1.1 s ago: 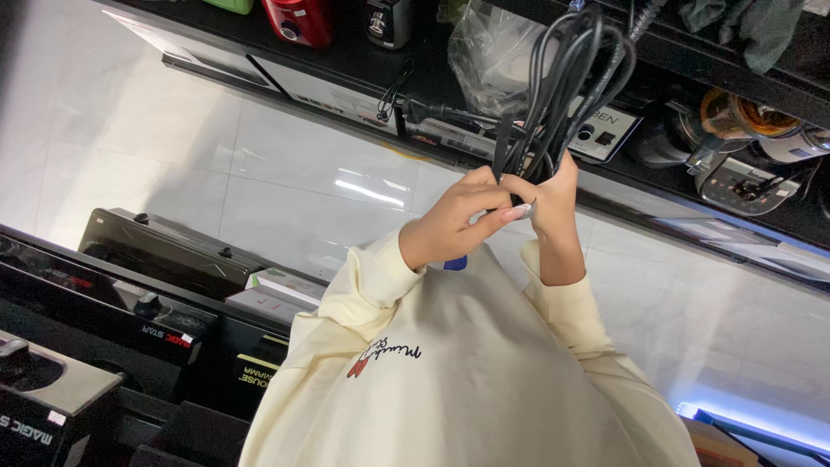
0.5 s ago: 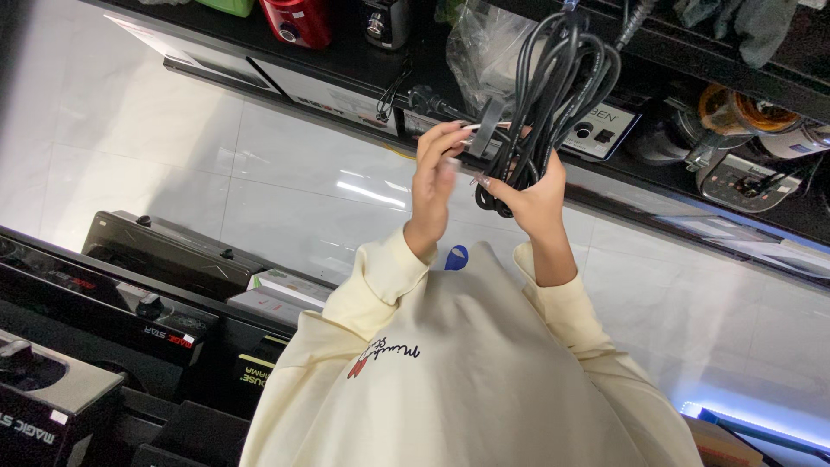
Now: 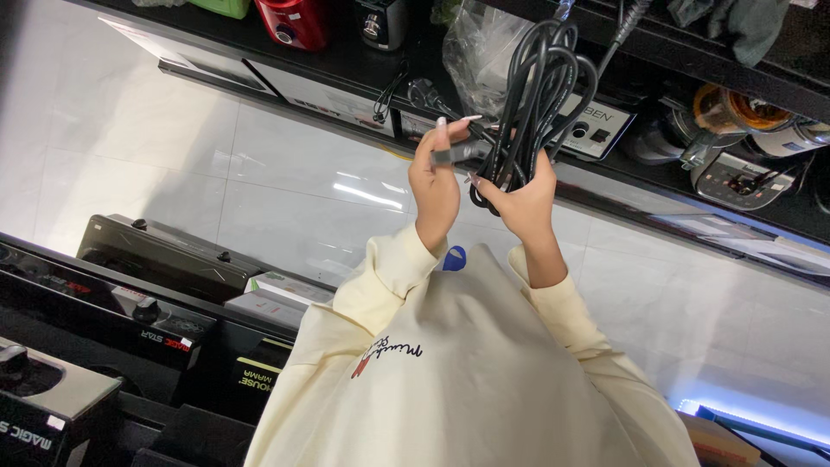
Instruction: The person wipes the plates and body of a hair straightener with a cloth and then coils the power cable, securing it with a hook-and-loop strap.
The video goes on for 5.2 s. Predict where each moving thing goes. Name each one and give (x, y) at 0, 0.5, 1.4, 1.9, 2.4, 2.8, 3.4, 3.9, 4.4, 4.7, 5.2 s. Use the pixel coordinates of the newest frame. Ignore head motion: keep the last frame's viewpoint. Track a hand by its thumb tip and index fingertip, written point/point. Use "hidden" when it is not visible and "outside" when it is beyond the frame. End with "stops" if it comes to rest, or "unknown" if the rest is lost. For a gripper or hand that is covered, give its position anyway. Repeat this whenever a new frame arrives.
coiled black power cable: (532, 114) (514, 118) (497, 130) (508, 128) (489, 136) (491, 143) (490, 155) (468, 135) (513, 124) (517, 121) (519, 128)
gray hook-and-loop strap: (459, 153) (438, 150) (456, 155) (479, 204) (489, 165) (489, 166) (489, 172) (472, 158) (516, 151) (521, 146) (522, 157)
left hand: (442, 137)/(462, 123) (412, 125)/(418, 86) (456, 149)/(465, 91) (479, 145)/(469, 92) (505, 161)/(436, 90) (498, 167)/(440, 90) (504, 181)/(445, 79) (491, 144)/(454, 89) (496, 161)/(441, 95) (474, 135)/(439, 104) (478, 129)/(476, 133)
right hand: (476, 179)/(506, 136) (469, 186)/(495, 137) (471, 199)/(488, 160) (469, 178)/(475, 153) (490, 214)/(492, 149) (505, 168)/(509, 152) (518, 157)/(521, 156) (476, 212)/(500, 150) (487, 173)/(498, 140) (493, 167)/(505, 132) (495, 181)/(505, 139)

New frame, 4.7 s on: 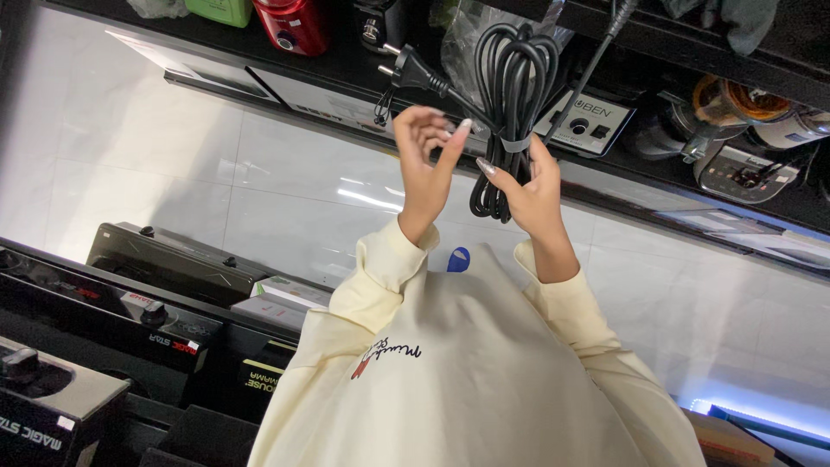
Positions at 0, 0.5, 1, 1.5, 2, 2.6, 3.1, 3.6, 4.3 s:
coiled black power cable: (511, 119) (512, 126) (505, 115) (465, 99) (439, 113) (465, 117) (525, 101) (637, 38) outside
gray hook-and-loop strap: (515, 144) (516, 155) (511, 136) (476, 134) hidden hidden (522, 123) (643, 30) outside
left hand: (468, 134)/(432, 105) (471, 129)/(469, 133) (466, 154)/(470, 160) (461, 146)/(457, 153) (487, 166)/(480, 167) (480, 148)/(482, 136) (518, 186)/(515, 127) (553, 137)/(557, 64) outside
right hand: (488, 166)/(499, 131) (490, 180)/(499, 138) (489, 162)/(521, 104) (464, 148)/(496, 96) (456, 167)/(470, 120) (463, 169)/(491, 113) (506, 170)/(547, 112) (613, 101)/(644, 60) (674, 68)/(707, 26)

